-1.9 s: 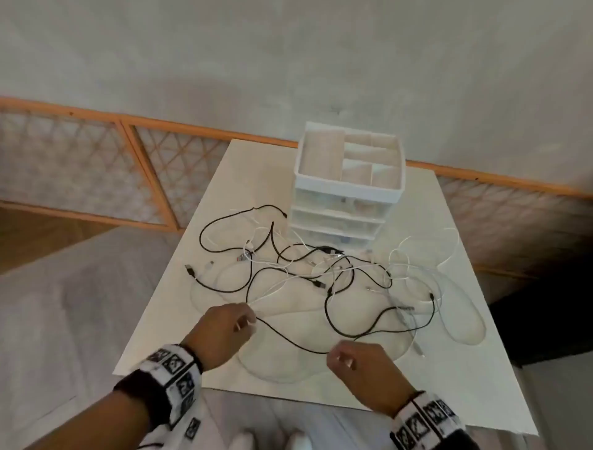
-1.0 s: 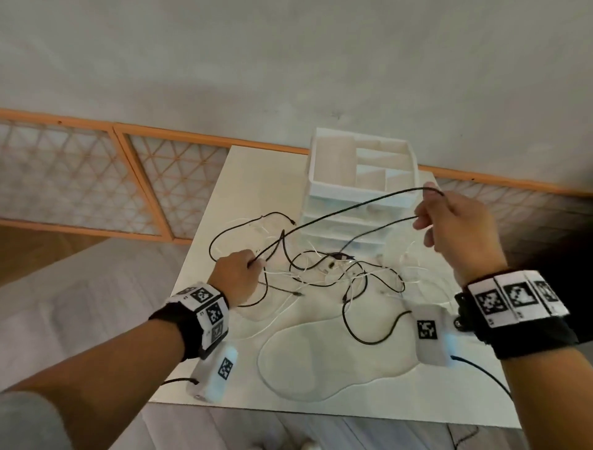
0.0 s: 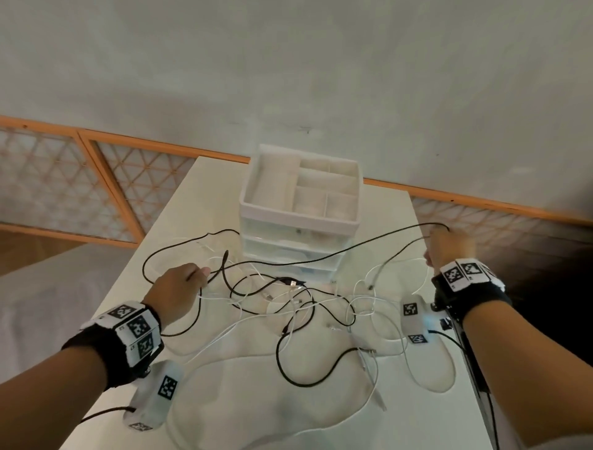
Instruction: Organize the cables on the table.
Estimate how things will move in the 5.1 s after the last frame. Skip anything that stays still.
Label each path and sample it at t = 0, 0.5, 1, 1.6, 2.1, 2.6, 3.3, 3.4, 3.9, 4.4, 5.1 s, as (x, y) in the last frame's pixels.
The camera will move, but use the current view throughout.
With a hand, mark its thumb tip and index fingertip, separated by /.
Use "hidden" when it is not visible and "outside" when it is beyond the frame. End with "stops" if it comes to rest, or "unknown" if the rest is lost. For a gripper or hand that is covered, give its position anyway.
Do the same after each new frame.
thin black cable: (338, 252) (334, 277) (305, 289) (314, 255) (288, 244) (274, 243) (262, 266) (269, 266) (293, 291) (292, 321) (316, 252)
thick black cable: (296, 383) (296, 383) (296, 383) (307, 159) (322, 232) (336, 217) (332, 249) (333, 249) (316, 239) (317, 288) (319, 251)
left hand: (205, 267)/(200, 290) (269, 272)/(273, 280) (221, 327)/(221, 327) (296, 250)/(299, 244) (249, 184)/(252, 212) (241, 201)/(246, 232) (243, 214)/(239, 240) (250, 213)/(256, 236) (268, 245)/(271, 271) (231, 256)/(233, 277) (230, 291)/(218, 310)
right hand: (439, 228)/(428, 235) (347, 277)/(348, 247) (295, 344)/(311, 333) (318, 157)/(309, 159) (379, 226)/(372, 245) (445, 202)/(439, 212) (415, 220)/(423, 207) (394, 233)/(420, 200) (339, 223)/(335, 227) (374, 285)/(358, 261) (374, 214)/(382, 217)

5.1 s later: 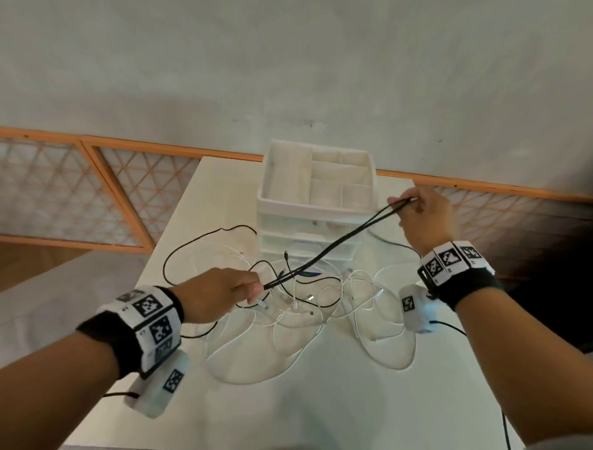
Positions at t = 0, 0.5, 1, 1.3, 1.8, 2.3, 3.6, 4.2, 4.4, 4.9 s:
thin black cable: (338, 241) (377, 270) (340, 269) (337, 268) (354, 264) (362, 262) (335, 286) (375, 266) stops
thick black cable: (338, 241) (354, 251) (335, 262) (333, 258) (321, 271) (353, 256) (318, 244) (306, 257) (312, 264) (315, 266)
flat white cable: (264, 380) (264, 380) (264, 380) (282, 302) (375, 189) (376, 202) (401, 217) (396, 224) (398, 225) (401, 227)
left hand: (258, 284)/(248, 303) (281, 280)/(284, 297) (232, 307)/(235, 314) (274, 290)/(283, 304) (249, 256)/(231, 275) (297, 254)/(288, 280) (289, 255)/(267, 274) (272, 252)/(272, 276) (264, 245)/(272, 282) (274, 231)/(283, 270)
right hand: (391, 201)/(398, 204) (303, 306)/(304, 298) (299, 376)/(285, 361) (301, 315)/(293, 319) (413, 190)/(401, 181) (426, 180)/(421, 153) (314, 256)/(313, 232) (283, 260)/(281, 258) (294, 269)/(292, 265) (288, 268)/(286, 262)

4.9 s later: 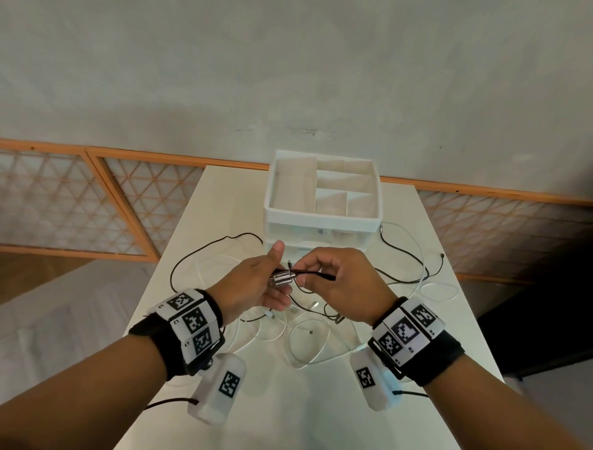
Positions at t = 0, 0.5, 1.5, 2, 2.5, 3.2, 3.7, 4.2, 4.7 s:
thin black cable: (387, 276) (374, 270) (344, 269) (408, 273) (371, 272) (316, 289) (345, 280) (325, 288) (329, 281)
thick black cable: (324, 276) (328, 322) (331, 298) (410, 281) (342, 290) (316, 289) (327, 311) (316, 299) (325, 289)
flat white cable: (410, 237) (411, 239) (411, 262) (406, 262) (401, 262) hidden hidden hidden hidden
white cable: (329, 358) (329, 358) (329, 358) (357, 331) (383, 304) (315, 321) (358, 224) (374, 247) (410, 177)
left hand: (283, 241)/(291, 280) (289, 262)/(281, 283) (242, 295)/(248, 302) (313, 259)/(319, 279) (296, 257)/(290, 276) (302, 243)/(286, 252) (290, 274)/(275, 295) (259, 247)/(242, 270) (270, 234)/(249, 260)
right hand: (298, 278)/(295, 272) (287, 293)/(300, 284) (352, 317)/(352, 294) (321, 270)/(319, 283) (430, 249)/(451, 215) (337, 272)/(335, 247) (404, 196)/(410, 184) (420, 219)/(415, 246) (438, 118)/(437, 111)

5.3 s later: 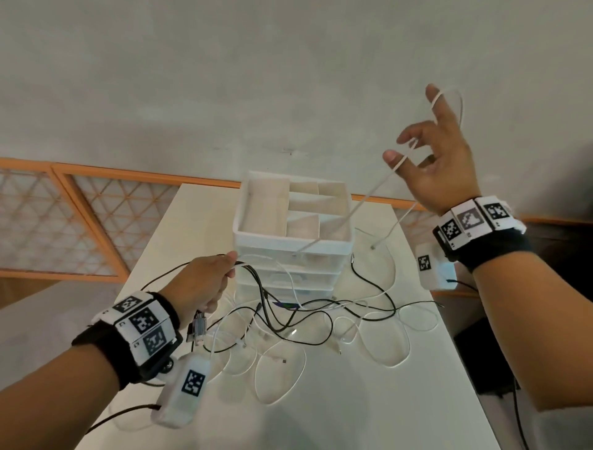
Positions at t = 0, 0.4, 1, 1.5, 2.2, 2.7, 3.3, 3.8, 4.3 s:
thin black cable: (310, 306) (326, 296) (336, 247) (337, 275) (313, 292) (316, 286) (305, 280) (303, 267) hidden
thick black cable: (301, 311) (326, 296) (332, 257) (331, 302) (322, 297) (320, 301) (305, 280) (303, 287) hidden
flat white cable: hidden (344, 291) (354, 245) (337, 264) hidden hidden hidden (299, 267) hidden
white cable: (375, 190) (366, 290) (354, 245) (354, 271) hidden hidden hidden (306, 275) hidden
thin white cable: (385, 353) (385, 353) (385, 353) (360, 321) (335, 289) (321, 323) (298, 307) (333, 309) (286, 314)
left hand: (234, 251)/(230, 275) (251, 230)/(261, 250) (280, 287)/(275, 310) (279, 306)/(264, 318) (249, 284)/(250, 294) (267, 248)/(271, 266) (272, 266)/(277, 280) (240, 211)/(237, 228) (315, 271)/(296, 285)
right hand: (387, 152)/(401, 144) (397, 279)/(385, 258) (392, 221)/(392, 211) (337, 348)/(335, 324) (377, 291)/(374, 289) (353, 321)/(359, 320) (303, 305)/(289, 306) (362, 319)/(372, 344) (295, 330)/(294, 286)

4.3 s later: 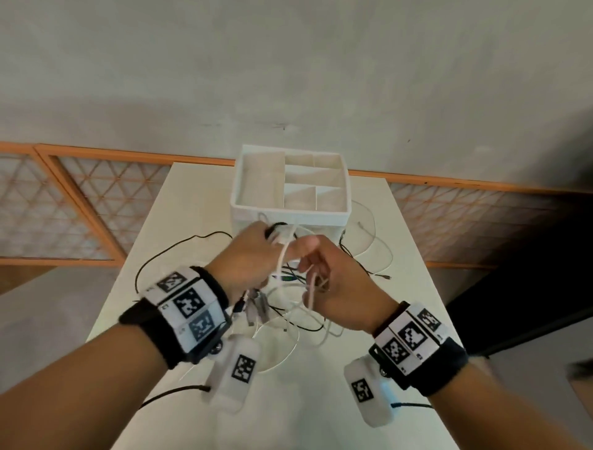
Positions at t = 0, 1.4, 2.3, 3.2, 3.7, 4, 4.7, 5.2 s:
thin black cable: hidden (296, 271) (301, 276) (313, 249) (305, 269) (310, 269) (312, 271) (290, 257)
thick black cable: hidden (301, 281) (305, 278) (313, 254) (305, 269) (309, 256) (315, 265) (292, 283)
flat white cable: hidden hidden hidden hidden (305, 272) (302, 264) (294, 244) (289, 229)
thin white cable: (292, 269) (323, 324) (387, 308) (354, 298) (343, 301) (336, 299) (361, 318) (352, 299)
left hand: (315, 236)/(297, 252) (228, 208)/(230, 213) (234, 201)/(246, 226) (242, 265)/(252, 279) (251, 273)/(251, 282) (204, 311)/(198, 326) (235, 297)/(242, 300) (230, 257)/(221, 284)
right hand: (297, 295)/(294, 254) (397, 277)/(389, 240) (386, 186)/(390, 184) (362, 245)/(359, 214) (341, 268)/(353, 274) (351, 254)/(372, 212) (262, 313)/(252, 322) (366, 221)/(369, 208)

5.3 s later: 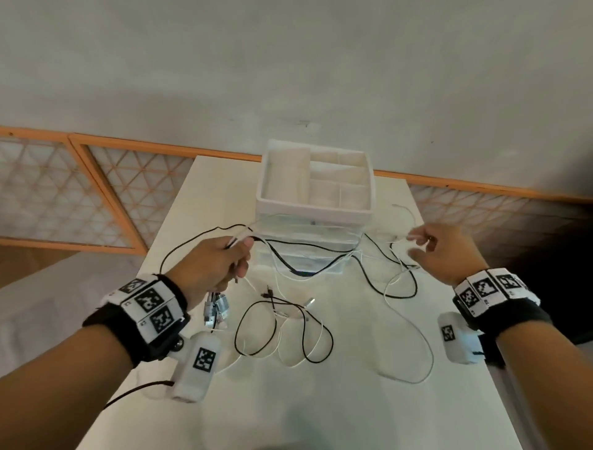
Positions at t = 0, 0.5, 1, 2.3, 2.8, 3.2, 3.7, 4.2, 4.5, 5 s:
thin black cable: (315, 246) (321, 263) (324, 260) hidden (309, 301) (319, 287) (291, 305) (268, 298) (278, 274) (319, 287)
thick black cable: (320, 272) (325, 281) (329, 277) hidden (317, 293) (319, 287) (295, 300) (276, 299) (287, 276) (319, 289)
flat white cable: (316, 223) (322, 219) (315, 219) hidden (309, 308) (328, 291) (299, 304) (276, 299) (286, 283) (328, 284)
white cable: hidden hidden hidden hidden (318, 309) (314, 307) (307, 304) (280, 304) (301, 298) (332, 289)
thin white cable: (398, 311) (395, 255) (374, 286) hidden (323, 311) (337, 294) (308, 308) (284, 304) (291, 288) (337, 303)
left hand: (251, 239)/(246, 258) (266, 262)/(254, 280) (270, 286)/(263, 285) (288, 271)/(273, 299) (224, 302)/(214, 319) (241, 331)/(251, 324) (215, 323)/(204, 333) (208, 307)/(196, 319) (220, 264)/(213, 272) (252, 296)/(245, 309)
right hand: (409, 250)/(407, 239) (442, 195)/(429, 193) (406, 247)/(403, 224) (269, 297)/(271, 282) (352, 310)/(353, 272) (292, 322)/(295, 321) (230, 383)/(223, 371) (323, 262)/(311, 249) (339, 249)/(319, 245) (424, 219)/(420, 210)

